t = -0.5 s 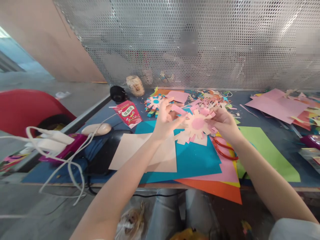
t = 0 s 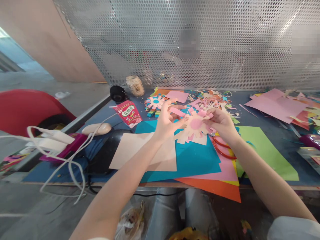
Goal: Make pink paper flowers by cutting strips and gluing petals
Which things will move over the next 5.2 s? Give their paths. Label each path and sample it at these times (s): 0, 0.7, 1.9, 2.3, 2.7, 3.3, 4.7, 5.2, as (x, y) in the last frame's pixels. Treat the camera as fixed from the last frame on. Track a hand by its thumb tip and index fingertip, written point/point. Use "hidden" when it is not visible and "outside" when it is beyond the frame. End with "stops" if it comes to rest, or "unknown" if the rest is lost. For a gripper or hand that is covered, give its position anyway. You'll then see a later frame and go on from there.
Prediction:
pink and cream paper flower: (195, 124) (195, 124) (201, 115) (202, 115) (204, 110) (196, 121) (179, 109) (179, 109)
yellow hot glue gun: hidden hidden hidden hidden (251, 131) (251, 131) (222, 101) (205, 106)
left hand: (191, 120)/(178, 101) (191, 121)/(180, 102) (178, 110)/(170, 104) (181, 112)/(174, 106) (185, 120)/(179, 110) (183, 116)/(192, 117) (180, 113)/(173, 118) (179, 113)/(175, 117)
right hand: (202, 122)/(209, 117) (203, 121)/(208, 117) (209, 116)/(214, 111) (210, 115)/(215, 111) (211, 113)/(215, 107) (207, 120)/(202, 121) (218, 110)/(227, 104) (208, 117)/(210, 109)

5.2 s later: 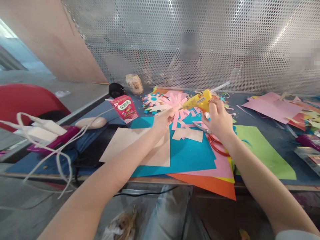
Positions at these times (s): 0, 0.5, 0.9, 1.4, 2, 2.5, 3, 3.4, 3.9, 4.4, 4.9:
pink and cream paper flower: (175, 105) (175, 104) (174, 104) (173, 103) (174, 103) (175, 104) (187, 109) (194, 103) (195, 108) (197, 111) (198, 110)
yellow hot glue gun: (201, 100) (196, 103) (196, 102) (194, 103) (196, 102) (210, 98) hidden hidden hidden hidden hidden
left hand: (176, 109)/(171, 112) (176, 110)/(173, 112) (175, 109)/(171, 111) (174, 108)/(169, 112) (175, 109)/(171, 112) (175, 108)/(169, 112) (182, 111)/(180, 113) (172, 99)/(189, 116) (186, 123)/(177, 107) (166, 119)/(157, 118) (183, 122)/(178, 106)
right hand: (204, 113)/(207, 105) (203, 114)/(202, 108) (204, 113)/(203, 108) (204, 115)/(201, 108) (206, 113)/(202, 108) (210, 111)/(216, 104) (205, 114)/(205, 100) (204, 110)/(203, 113) (210, 110)/(203, 109) (212, 111)/(205, 108) (212, 111)/(205, 108)

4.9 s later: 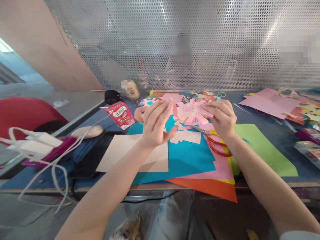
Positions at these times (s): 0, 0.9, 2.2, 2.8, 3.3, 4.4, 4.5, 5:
pink and cream paper flower: (193, 111) (194, 111) (193, 115) (192, 116) (188, 112) (190, 113) (189, 113) (185, 115)
left hand: (179, 125)/(172, 109) (179, 122)/(183, 120) (178, 122)/(181, 120) (180, 124)/(184, 118) (172, 110)/(170, 99) (173, 112)/(178, 113) (175, 114)/(177, 112) (177, 118)/(174, 114)
right hand: (208, 112)/(200, 109) (209, 111)/(203, 107) (209, 112)/(199, 110) (207, 113)/(198, 111) (201, 113)/(202, 118) (205, 114)/(199, 115) (202, 116)/(197, 117) (198, 121)/(194, 123)

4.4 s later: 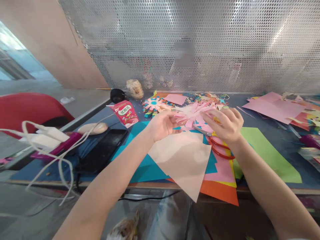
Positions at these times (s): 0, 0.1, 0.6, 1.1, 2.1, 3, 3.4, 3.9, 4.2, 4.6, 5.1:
pink and cream paper flower: (194, 114) (193, 114) (189, 116) (189, 115) (190, 113) (187, 116) (188, 116) (191, 117) (189, 119) (187, 120) (208, 105)
left hand: (177, 113)/(182, 113) (179, 115)/(181, 112) (180, 119)/(178, 114) (181, 118)/(178, 113) (178, 112)/(177, 109) (176, 107)/(175, 107) (177, 108)/(177, 109) (179, 111)/(177, 113) (182, 117)/(175, 115) (181, 116)/(174, 113) (186, 153)/(177, 123)
right hand: (208, 116)/(203, 116) (206, 117)/(201, 119) (202, 122)/(197, 124) (203, 122)/(198, 123) (206, 115)/(201, 117) (198, 118)/(197, 117) (199, 118)/(198, 119) (201, 114)/(204, 112) (199, 117)/(202, 114) (197, 119)/(201, 111) (217, 107)/(223, 105)

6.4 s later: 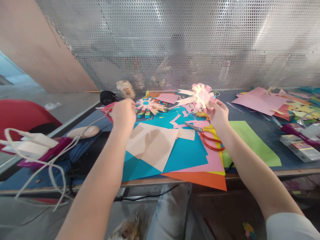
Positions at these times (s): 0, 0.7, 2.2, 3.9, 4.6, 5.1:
pink and cream paper flower: (201, 97) hidden (190, 106) hidden (187, 105) (189, 105)
left hand: (137, 108)/(138, 108) (150, 106)/(148, 99) (168, 121)/(168, 110) outside (194, 134)/(199, 145) (206, 187)/(211, 182)

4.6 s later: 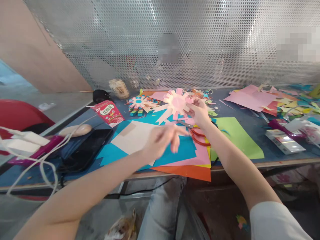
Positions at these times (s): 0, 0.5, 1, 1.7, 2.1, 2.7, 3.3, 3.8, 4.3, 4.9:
pink and cream paper flower: (178, 102) (181, 102) (179, 100) (173, 109) (173, 109) (187, 97) (182, 98) (164, 127) (164, 135) (164, 135)
yellow hot glue gun: hidden hidden hidden (201, 116) (201, 116) (201, 116) (201, 116) (201, 116) (198, 113) (182, 99)
small pink paper strip: hidden hidden hidden hidden hidden (171, 121) (168, 116) (151, 106) (158, 109) (154, 113)
left hand: (178, 129)/(183, 139) (192, 179)/(197, 174) (178, 127)/(184, 141) (163, 115)/(160, 117) (161, 113)/(162, 112) (166, 124)/(171, 116) (168, 124)/(171, 115) (152, 112)/(152, 107) (158, 112)/(158, 114) (155, 110)/(152, 111)
right hand: (187, 103)/(193, 102) (188, 102)/(194, 101) (188, 101)/(194, 99) (181, 104)/(186, 101) (176, 114)/(183, 103) (189, 103)/(196, 98) (185, 104)/(190, 98) (170, 130)/(165, 129) (194, 118)/(206, 114) (184, 109)/(191, 102)

